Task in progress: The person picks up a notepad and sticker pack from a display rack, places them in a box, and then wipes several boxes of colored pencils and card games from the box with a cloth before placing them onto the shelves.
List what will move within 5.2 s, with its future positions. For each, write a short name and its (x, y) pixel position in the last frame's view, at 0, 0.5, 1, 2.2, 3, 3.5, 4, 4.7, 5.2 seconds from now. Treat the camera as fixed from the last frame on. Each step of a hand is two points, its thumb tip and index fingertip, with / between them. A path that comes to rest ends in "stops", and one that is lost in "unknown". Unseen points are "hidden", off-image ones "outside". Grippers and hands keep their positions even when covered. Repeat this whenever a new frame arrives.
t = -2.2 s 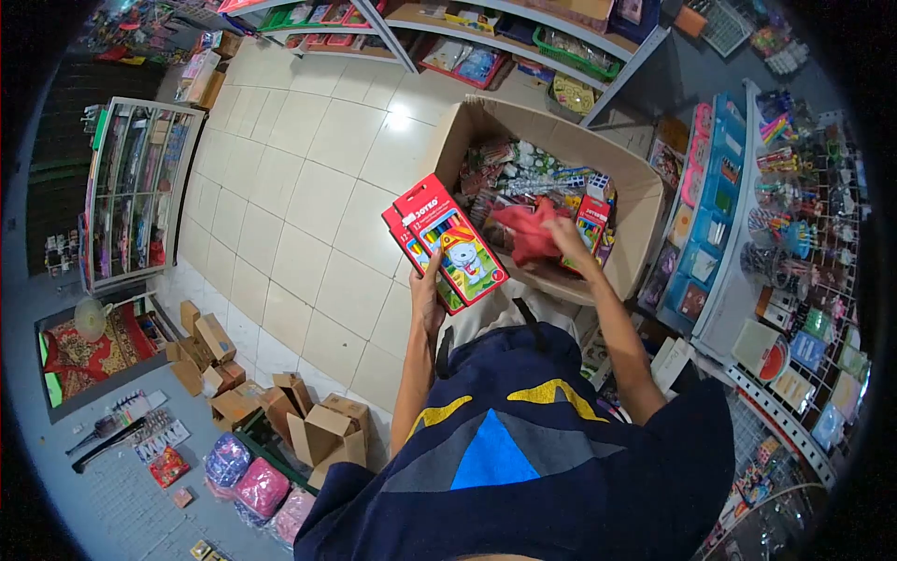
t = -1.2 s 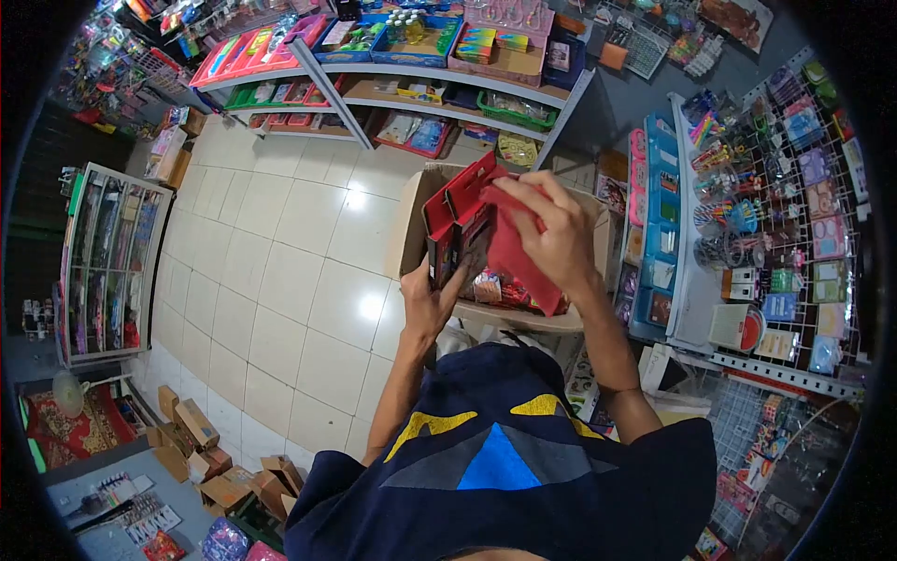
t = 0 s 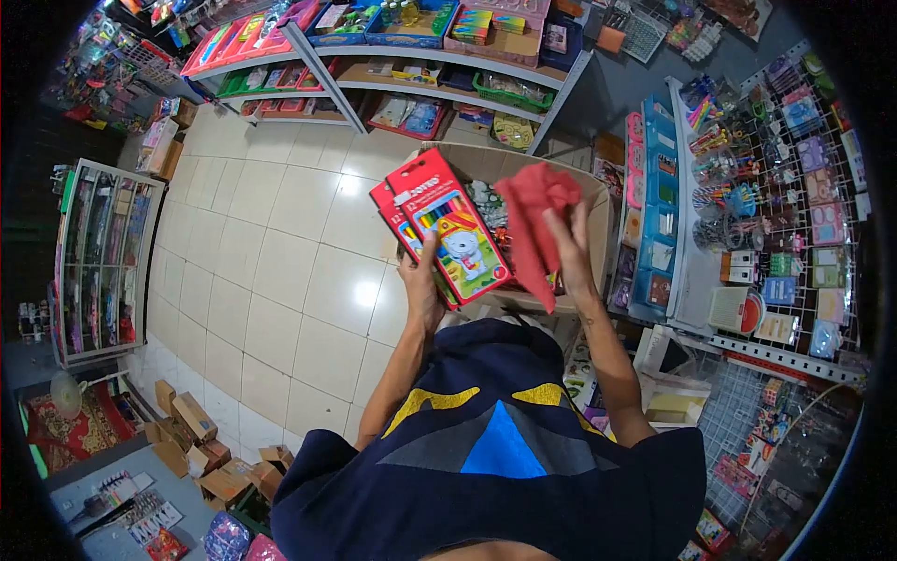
red cloth: (534, 222) (570, 230) (552, 222) (488, 240) stops
red colored pencil box, dog with hat: (448, 229) (518, 216) (415, 224) (456, 301) (504, 284) (593, 401) (594, 474) (606, 472) (626, 516)
red colored pencil box, white dog: (397, 220) (432, 251) (465, 249) (398, 275) (562, 355) (613, 560) outside (686, 558) (693, 554)
left hand: (431, 234)/(438, 228) (409, 249)/(434, 244) (440, 243)/(468, 242) (365, 283)/(394, 263) (511, 296)/(514, 289) (599, 421)/(600, 417) (600, 495)/(601, 494) (611, 493)/(613, 492) (626, 537)/(638, 530)
right hand: (533, 227)/(550, 192) (555, 238)/(588, 202) (538, 242)/(568, 210) (478, 276)/(485, 234) (565, 376)/(580, 364) outside outside outside (636, 554)/(651, 553)

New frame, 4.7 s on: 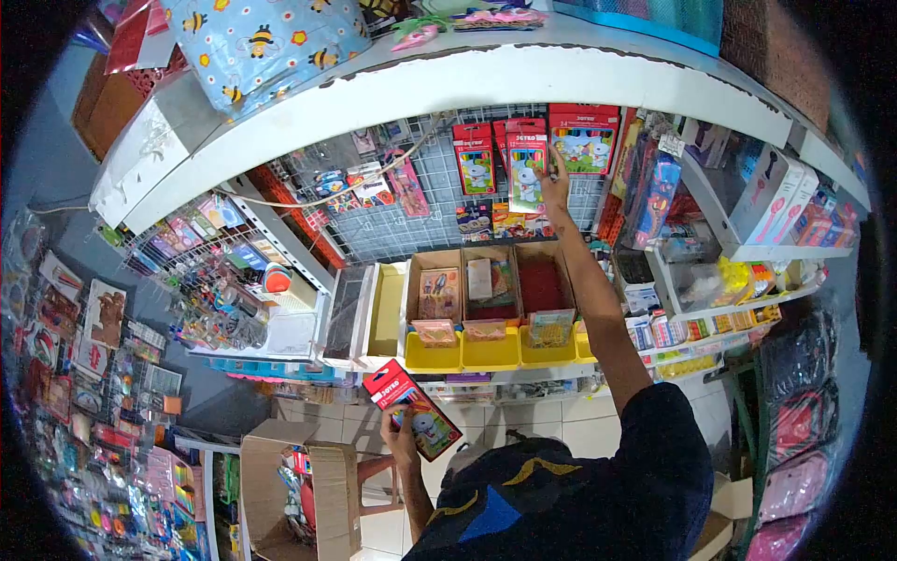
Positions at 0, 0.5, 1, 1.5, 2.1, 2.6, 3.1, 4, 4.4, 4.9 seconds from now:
red colored pencil box, dog with hat: (412, 410) (447, 362) (489, 226) (479, 191) (475, 164) stops
red colored pencil box, white dog: (307, 466) (307, 466) (307, 466) (307, 466) (307, 466) (307, 466) (307, 466) (302, 465) (252, 506) (310, 487)
left hand: (410, 411)/(407, 410) (446, 369)/(430, 359) (429, 407)/(429, 397) (420, 502)/(425, 499) (441, 501)/(443, 501) (444, 530)/(444, 531) outside (317, 541)/(300, 546) (265, 524)/(263, 519) (306, 499)/(303, 484)
right hand: (534, 170)/(551, 146) (473, 329)/(484, 286) (493, 220)/(507, 182) (481, 180)/(488, 146) (476, 165)/(495, 140) (425, 429)/(422, 422) (319, 495)/(316, 494) (314, 481)/(309, 450) (279, 520)/(253, 485) (333, 507)/(327, 470)

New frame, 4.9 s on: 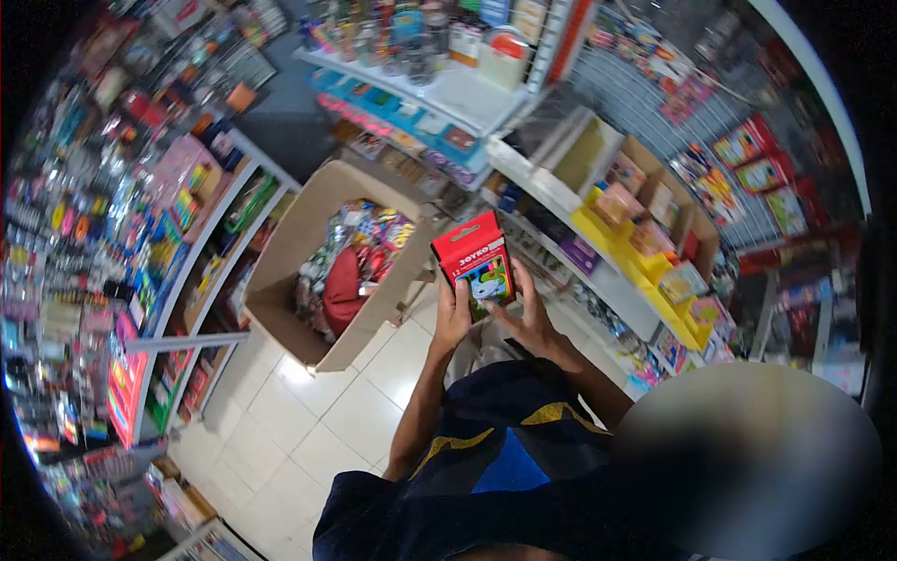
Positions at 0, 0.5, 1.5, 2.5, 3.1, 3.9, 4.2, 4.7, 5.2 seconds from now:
red cloth: (341, 290) (341, 290) (343, 299) (276, 269) (273, 342) (292, 352) (328, 356) (289, 256) (308, 364)
red colored pencil box, white dog: (476, 265) (647, 277) (339, 435) (263, 378) (232, 346) (236, 338) (249, 348) (257, 386) (262, 389)
left hand: (456, 277)/(456, 254) (627, 293)/(625, 273) (346, 441)/(334, 440) (289, 395)/(242, 409) (281, 368)/(231, 364) (283, 375)/(239, 375) (286, 374)/(249, 379) (273, 391)/(245, 406) (270, 417)/(263, 383)
right hand: (491, 306)/(510, 257) (646, 296)/(673, 271) (350, 288)/(327, 280) (259, 215)/(258, 225) (224, 375)/(209, 359) (255, 392)/(219, 382) (262, 372)/(231, 372) (233, 277)/(214, 264) (321, 380)/(302, 394)

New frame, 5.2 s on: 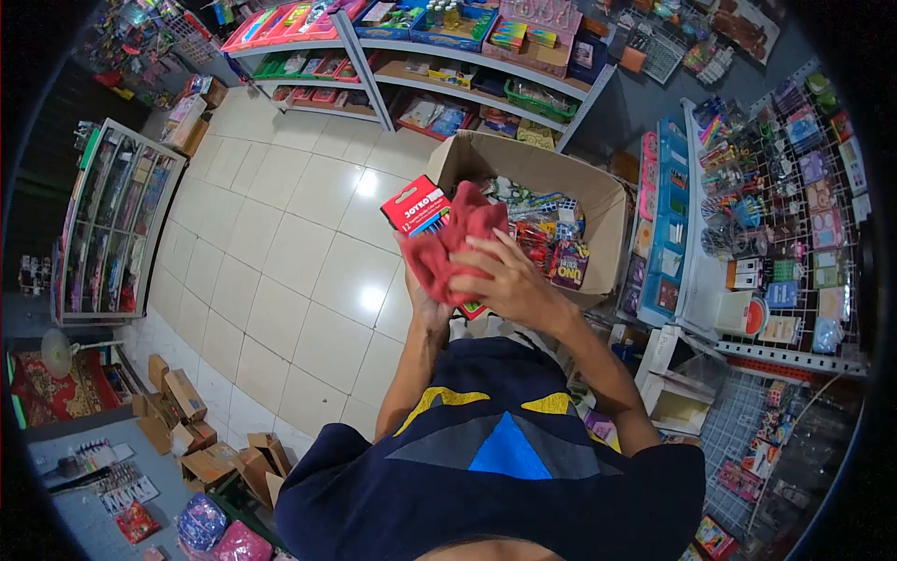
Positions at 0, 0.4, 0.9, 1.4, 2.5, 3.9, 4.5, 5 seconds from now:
red cloth: (451, 247) (534, 222) (428, 311) (427, 230) (436, 246) stops
red colored pencil box, white dog: (425, 220) (434, 242) (350, 278) (350, 296) outside (715, 542) stops
left hand: (396, 239)/(430, 218) (387, 227)/(410, 215) (350, 275)/(367, 267) (307, 295)/(329, 279) (525, 369)/(515, 367) (533, 376)/(525, 375) (527, 377)/(519, 378) (531, 384)/(521, 386)
right hand: (476, 295)/(459, 284) (565, 206)/(546, 190) (450, 329)/(445, 282) (439, 266)/(449, 222) outside (709, 546)/(713, 558) (704, 556)/outside (703, 556)/outside

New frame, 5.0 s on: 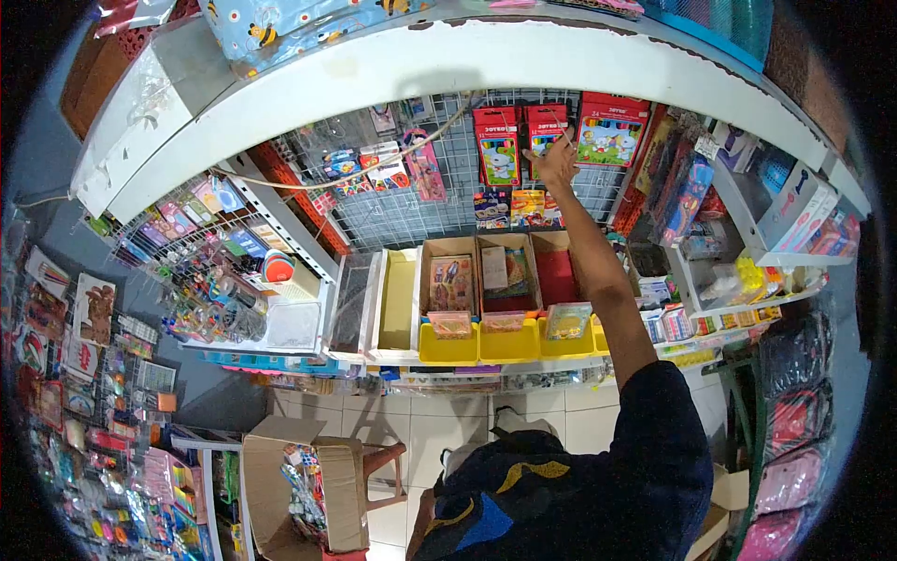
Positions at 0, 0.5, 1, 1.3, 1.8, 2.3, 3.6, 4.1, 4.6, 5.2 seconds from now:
purple UNO card box: (322, 455) (322, 455) (322, 455) (322, 455) (322, 455) (320, 454) (290, 554) outside outside outside
purple UNO card box: hidden hidden hidden hidden hidden hidden (318, 456) (318, 456) (319, 458) (267, 511)
left hand: (427, 471)/(436, 475) (432, 481)/(442, 484) (434, 535)/(440, 533) (478, 555)/(476, 557) outside outside outside/(294, 559) outside outside outside
right hand: (525, 151)/(573, 129) (470, 356)/(472, 339) (493, 431)/(498, 428) (433, 438)/(433, 437) (304, 486)/(302, 480) (327, 470)/(319, 439) (304, 504)/(295, 493) (324, 466)/(320, 440) (327, 471)/(325, 444) (282, 506)/(253, 498)

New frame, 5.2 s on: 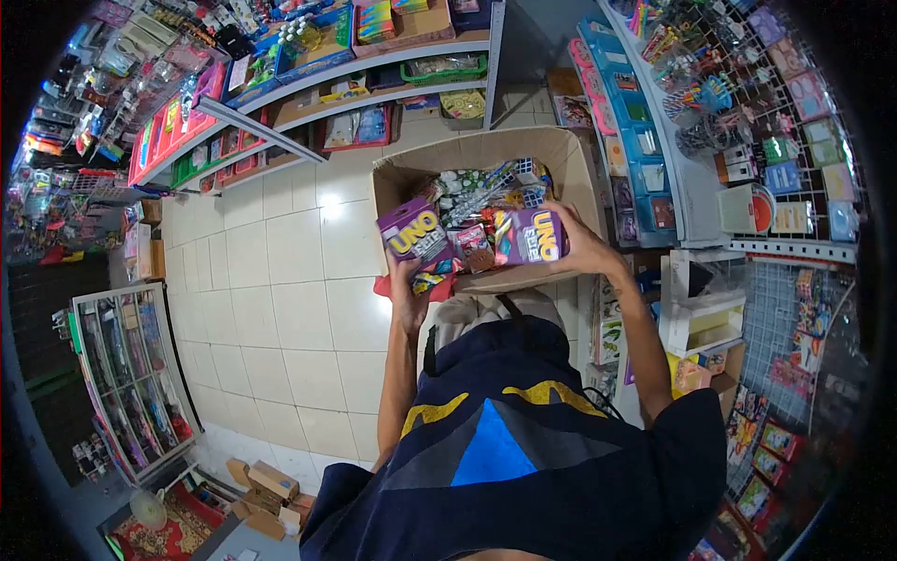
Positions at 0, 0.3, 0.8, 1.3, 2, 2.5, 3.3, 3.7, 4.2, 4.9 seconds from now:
purple UNO card box: (419, 243) (470, 259) (561, 320) (626, 344) (641, 309) (646, 278) (659, 280) (735, 310) (779, 295) (781, 285)
purple UNO card box: (531, 236) (501, 307) (586, 370) (698, 414) (792, 325) (783, 305) (806, 306) (806, 306) (806, 306) hidden
left hand: (415, 262)/(410, 238) (460, 281)/(464, 258) (558, 353)/(567, 320) (622, 357)/(625, 334) (642, 320)/(640, 294) (649, 289)/(646, 267) (662, 295)/(655, 271) (729, 312)/(729, 292) (664, 281)/(652, 259) (587, 274)/(572, 248)
right hand: (553, 266)/(544, 207) (523, 310)/(503, 257) (586, 372)/(595, 352) (692, 410)/(707, 402) (783, 315)/(797, 317) (776, 298)/(791, 304) (769, 288)/(778, 300) (740, 325)/(757, 312) (781, 301)/(794, 304) (783, 287)/(795, 297)

